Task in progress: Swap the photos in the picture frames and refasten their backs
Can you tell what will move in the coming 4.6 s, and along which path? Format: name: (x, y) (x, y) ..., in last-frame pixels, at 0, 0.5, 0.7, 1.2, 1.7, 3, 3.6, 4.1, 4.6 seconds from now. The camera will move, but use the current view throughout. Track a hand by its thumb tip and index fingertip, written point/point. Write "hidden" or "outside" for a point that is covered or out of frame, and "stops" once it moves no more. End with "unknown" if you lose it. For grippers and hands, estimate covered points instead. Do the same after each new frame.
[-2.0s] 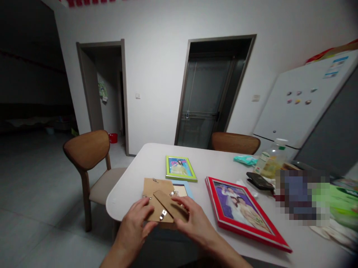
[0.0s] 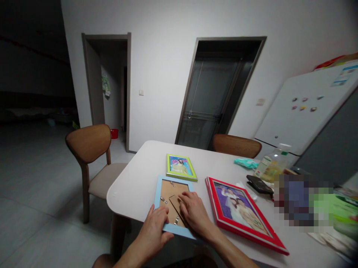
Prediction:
light blue picture frame: (176, 206) (177, 205) (178, 207) (175, 206) (177, 207) (240, 204) (238, 197) stops
lime green picture frame: (181, 167) (181, 167) (181, 167) (181, 167) (181, 167) (181, 167) (181, 167) (180, 182) (163, 191)
photo of woman in yellow dress with cream paper backing: (180, 166) (180, 166) (180, 166) (180, 166) (180, 166) (180, 166) (180, 166) (179, 180) hidden
left hand: (170, 235)/(171, 224) (169, 235)/(170, 223) (168, 237)/(170, 222) (169, 238)/(171, 225) (175, 244)/(177, 222) (227, 226)/(222, 201) (203, 210)/(196, 191) (154, 197)/(149, 189) (173, 229)/(167, 204)
right hand: (181, 201)/(177, 199) (164, 203)/(164, 209) (170, 187)/(168, 189) (171, 182)/(172, 185) (175, 178)/(174, 181) (260, 205)/(255, 197) (200, 174)/(198, 168) (175, 199)/(172, 193) (172, 218)/(169, 204)

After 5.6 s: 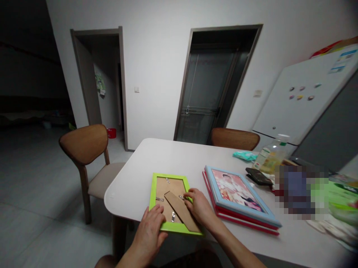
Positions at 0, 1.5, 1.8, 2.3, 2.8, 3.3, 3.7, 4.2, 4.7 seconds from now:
lime green picture frame: (174, 203) (171, 201) (172, 201) (175, 199) (182, 201) (177, 196) (176, 194) (179, 202) (175, 203)
brown backing board with stand: (173, 199) (169, 199) (169, 199) (173, 195) (155, 190) (134, 191) (128, 193) stops
photo of woman in yellow dress with cream paper backing: hidden hidden hidden hidden hidden (176, 194) (176, 187) (146, 194) (149, 197)
left hand: (161, 234)/(167, 224) (165, 231)/(168, 212) (164, 231)/(167, 211) (165, 224)/(166, 205) (141, 190)/(142, 182) (125, 192)/(126, 183) (184, 208)/(188, 191) (130, 200)/(128, 189) (143, 222)/(150, 202)
right hand: (187, 200)/(183, 197) (169, 180)/(168, 180) (167, 182)/(165, 181) (178, 201)/(175, 191) (172, 192)/(171, 184) (193, 195)/(193, 182) (189, 187)/(193, 172) (195, 197)/(194, 188) (171, 197)/(169, 186)

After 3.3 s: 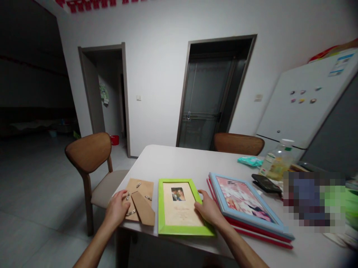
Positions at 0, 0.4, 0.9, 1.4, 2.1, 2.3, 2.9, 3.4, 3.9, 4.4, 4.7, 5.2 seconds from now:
lime green picture frame: (182, 205) (181, 204) (184, 212) (180, 213) (180, 213) (180, 213) (180, 213) (180, 213) (180, 213) (180, 213) (180, 213) (179, 210)
brown backing board with stand: (139, 200) (134, 203) (134, 203) (134, 203) (134, 203) (134, 203) (134, 203) (134, 203) (134, 203) (133, 205) (160, 204) (179, 208)
photo of woman in yellow dress with cream paper backing: (181, 203) (180, 196) (150, 203) (153, 206) (172, 200) (186, 206) (181, 207) (181, 206) (178, 207) (181, 208) (181, 208) hidden
left hand: (129, 201)/(130, 192) (190, 219)/(193, 201) (135, 210)/(133, 198) (148, 234)/(155, 212) (164, 207)/(158, 193) (170, 222)/(163, 201) (179, 240)/(179, 221) (179, 241)/(183, 232) (169, 245)/(176, 230) (123, 224)/(128, 210) (156, 226)/(159, 213) (178, 240)/(177, 231)
right hand: (199, 204)/(198, 190) (193, 196)/(197, 180) (201, 207)/(199, 196) (176, 206)/(174, 195) (184, 199)/(181, 189) (195, 200)/(189, 188) (192, 198)/(191, 193) (192, 199)/(191, 194) (189, 202)/(187, 196) (138, 219)/(138, 203) (179, 218)/(170, 208) (191, 221)/(185, 214)

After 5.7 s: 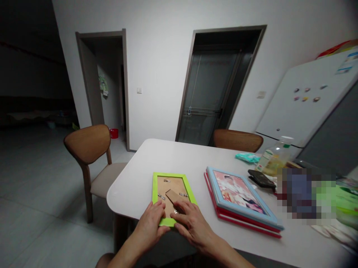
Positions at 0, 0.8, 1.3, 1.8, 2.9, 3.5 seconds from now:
lime green picture frame: (173, 198) (171, 200) (171, 200) (169, 200) (171, 197) (182, 184)
brown backing board with stand: (173, 195) (168, 196) (168, 196) (168, 196) (168, 196) (180, 182)
left hand: (167, 229)/(168, 217) (164, 231)/(166, 220) (164, 232)/(166, 221) (164, 231)/(166, 218) (161, 233)/(164, 213) (176, 211)/(176, 205)
right hand: (176, 226)/(171, 221) (189, 196)/(185, 198) (188, 195)/(186, 198) (163, 197)/(160, 198) (168, 173)/(169, 172) (189, 193)/(182, 193)

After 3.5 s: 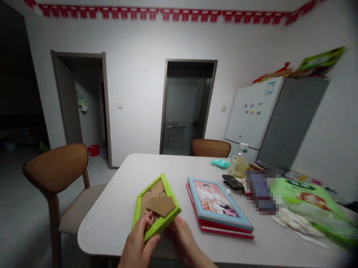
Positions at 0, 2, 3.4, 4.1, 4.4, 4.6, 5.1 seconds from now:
light blue picture frame: (215, 202) (167, 185) (159, 181) stops
lime green picture frame: (156, 206) (166, 172) (166, 174) (172, 213) (169, 234) (169, 232) (166, 230)
brown backing board with stand: (156, 204) hidden hidden (163, 213) (163, 233) (163, 230) (154, 228)
red picture frame: (220, 230) (166, 191) stops
left hand: (156, 237)/(157, 229) (151, 193)/(150, 180) (147, 179)/(153, 196) (180, 249)/(183, 225) outside/(188, 256) outside/(186, 260) (147, 243)/(145, 221)

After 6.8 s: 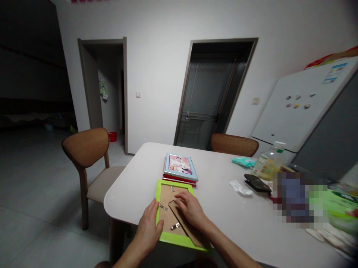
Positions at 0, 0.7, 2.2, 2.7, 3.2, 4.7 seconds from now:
lime green picture frame: (180, 212) (179, 212) (195, 217) (195, 220) (195, 222) (194, 216)
brown backing board with stand: (175, 209) (175, 209) (191, 211) (192, 212) (194, 205) (132, 200)
left hand: (159, 221)/(160, 203) (160, 221)/(159, 202) (173, 222)/(171, 205) (174, 222)/(178, 210) (175, 209)/(172, 196) (149, 209)/(150, 194)
right hand: (177, 200)/(174, 199) (172, 189)/(169, 189) (199, 217)/(194, 210) (196, 215)/(195, 211) (197, 206)/(193, 200) (209, 206)/(208, 197)

